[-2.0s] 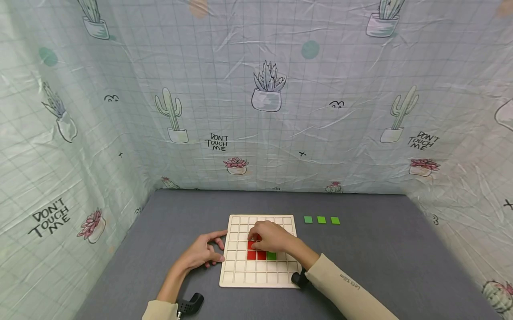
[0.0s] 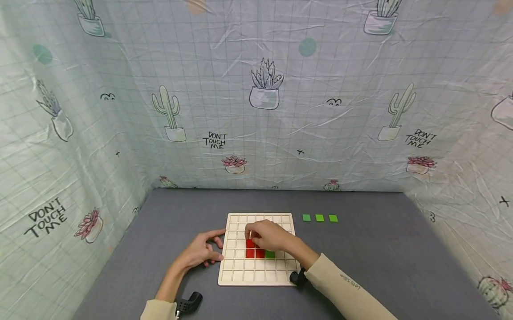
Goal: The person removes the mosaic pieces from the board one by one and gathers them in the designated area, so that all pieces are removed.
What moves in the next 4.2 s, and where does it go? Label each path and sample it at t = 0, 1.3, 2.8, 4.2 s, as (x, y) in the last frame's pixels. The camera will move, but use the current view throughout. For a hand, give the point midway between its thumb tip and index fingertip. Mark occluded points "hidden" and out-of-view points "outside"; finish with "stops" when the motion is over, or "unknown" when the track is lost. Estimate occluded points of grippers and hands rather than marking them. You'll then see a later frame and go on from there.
red square mosaic tile: (250, 243) (288, 225) (347, 216) (347, 217)
right hand: (248, 240) (287, 222) (346, 214) (345, 218)

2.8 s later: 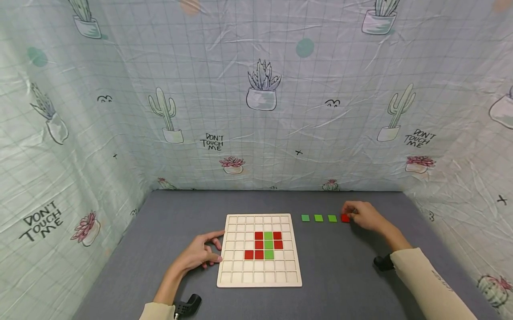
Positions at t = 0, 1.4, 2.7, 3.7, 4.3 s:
right hand: (345, 216) (344, 220) (342, 218) (291, 221) (262, 231)

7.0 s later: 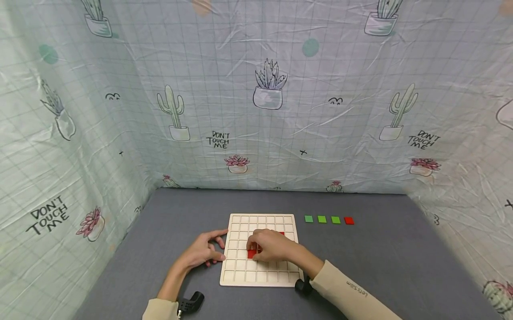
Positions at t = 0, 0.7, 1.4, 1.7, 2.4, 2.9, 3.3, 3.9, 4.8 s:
red square mosaic tile: (252, 254) (252, 253) (254, 249) (268, 239) (307, 231) (312, 232) stops
right hand: (249, 257) (250, 251) (253, 246) (267, 237) (307, 228) (311, 229) (312, 230) stops

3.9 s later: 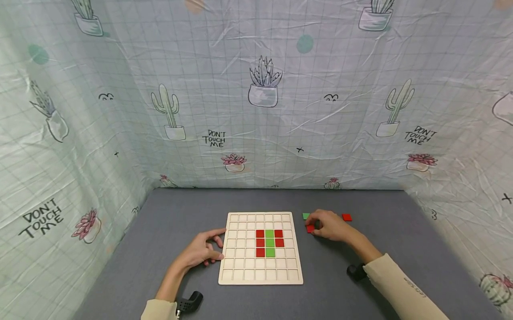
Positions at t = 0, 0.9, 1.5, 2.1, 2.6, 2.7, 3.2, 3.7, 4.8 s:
right hand: (308, 230) (309, 231) (308, 230) (305, 226) (278, 223) (272, 224) (257, 232) stops

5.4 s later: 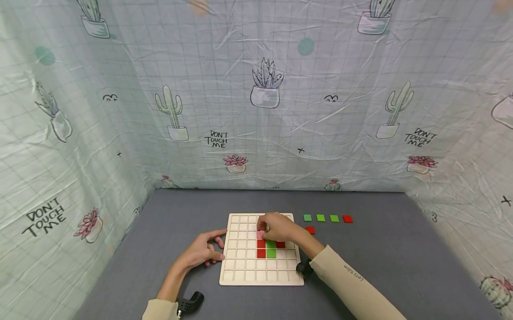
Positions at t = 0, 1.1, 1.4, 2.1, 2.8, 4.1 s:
red square mosaic tile: (261, 235) (261, 233) (270, 230) (295, 225) (313, 226) (324, 231)
right hand: (259, 235) (260, 231) (269, 228) (294, 223) (312, 223) (324, 229)

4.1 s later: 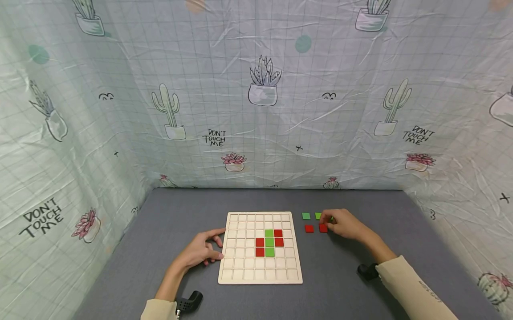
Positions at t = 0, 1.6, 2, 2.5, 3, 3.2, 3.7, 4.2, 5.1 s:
right hand: (323, 226) (321, 228) (321, 228) (321, 227) (311, 218) (300, 218) (278, 220) (264, 229) (258, 242)

